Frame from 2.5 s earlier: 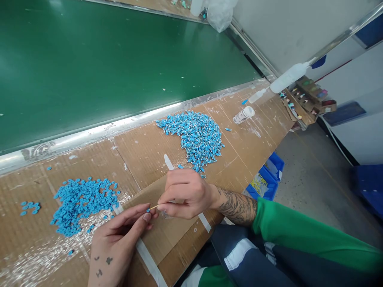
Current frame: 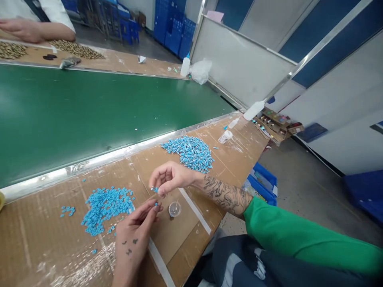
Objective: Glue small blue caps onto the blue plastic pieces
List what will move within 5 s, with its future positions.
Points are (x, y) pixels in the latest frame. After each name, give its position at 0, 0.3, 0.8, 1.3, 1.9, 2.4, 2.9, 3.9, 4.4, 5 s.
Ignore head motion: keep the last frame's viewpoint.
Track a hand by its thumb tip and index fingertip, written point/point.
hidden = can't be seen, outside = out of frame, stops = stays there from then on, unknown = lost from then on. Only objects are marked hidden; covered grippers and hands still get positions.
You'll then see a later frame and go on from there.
blue plastic piece: (156, 190) (160, 191) (158, 200) (157, 203) hidden hidden (151, 204) (152, 206) (155, 206) (156, 209)
right hand: (159, 195)/(149, 187) (163, 195)/(155, 192) (166, 200)/(162, 206) (165, 201)/(160, 207) (165, 203)/(162, 208) (161, 203)/(158, 209) (163, 203)/(156, 208) (163, 210)/(158, 211) (166, 210)/(161, 212) (167, 212)/(162, 213)

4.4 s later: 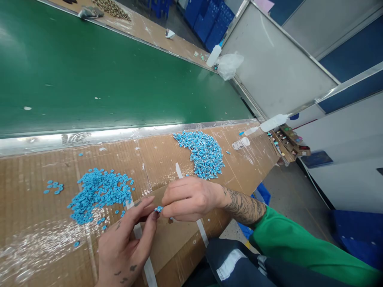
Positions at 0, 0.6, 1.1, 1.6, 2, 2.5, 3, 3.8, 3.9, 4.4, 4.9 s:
left hand: (154, 218)/(152, 199) (153, 215)/(149, 200) (152, 209)/(148, 197) (154, 211)/(150, 199) (155, 214)/(155, 204) (153, 216)/(157, 209) (151, 216)/(148, 200) (161, 222)/(151, 200) (161, 222)/(150, 201) (159, 227)/(153, 205) unknown
right hand: (170, 215)/(164, 216) (171, 218)/(165, 218) (171, 221)/(168, 220) (170, 218)/(163, 217) (172, 218)/(163, 219) (168, 219)/(161, 220) (162, 214)/(156, 213) (167, 216)/(161, 216) (166, 218)/(160, 218) (167, 224)/(160, 224) (178, 200)/(173, 195)

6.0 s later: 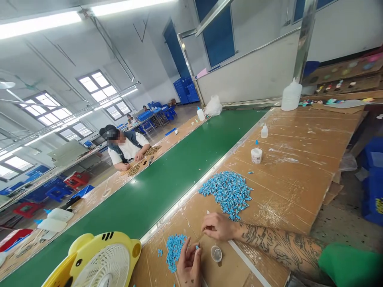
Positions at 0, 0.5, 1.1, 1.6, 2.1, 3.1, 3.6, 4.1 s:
small blue cap: (196, 247) (196, 248) (193, 247) (191, 248) (187, 247) outside outside hidden
blue plastic piece: (197, 248) (197, 248) (194, 246) (192, 248) (188, 248) outside outside hidden
left hand: (198, 249)/(190, 240) (196, 251)/(189, 240) (196, 249)/(189, 238) (194, 251)/(185, 240) (191, 252)/(180, 242) (184, 260)/(170, 252) outside outside

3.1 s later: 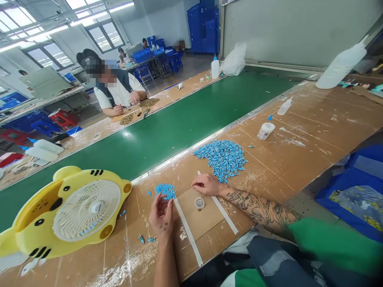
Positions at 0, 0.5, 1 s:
small blue cap: (144, 234) (125, 258) hidden
blue plastic piece: (145, 235) (126, 258) hidden
left hand: (172, 201)/(160, 193) (136, 249)/(131, 242) (127, 264)/(115, 258)

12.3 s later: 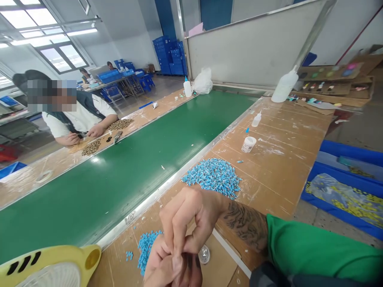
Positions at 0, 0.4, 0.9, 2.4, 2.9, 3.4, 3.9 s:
left hand: (173, 257)/(177, 279) (167, 240)/(164, 273) (169, 239)/(166, 263) (167, 250)/(162, 269) (164, 251)/(159, 273) (179, 262)/(170, 279) (148, 236)/(145, 230)
right hand: (177, 252)/(177, 256) (172, 245)/(168, 251) (172, 240)/(168, 250) (165, 243)/(165, 253) (162, 243)/(160, 260) (169, 253)/(175, 260) (152, 216)/(152, 215)

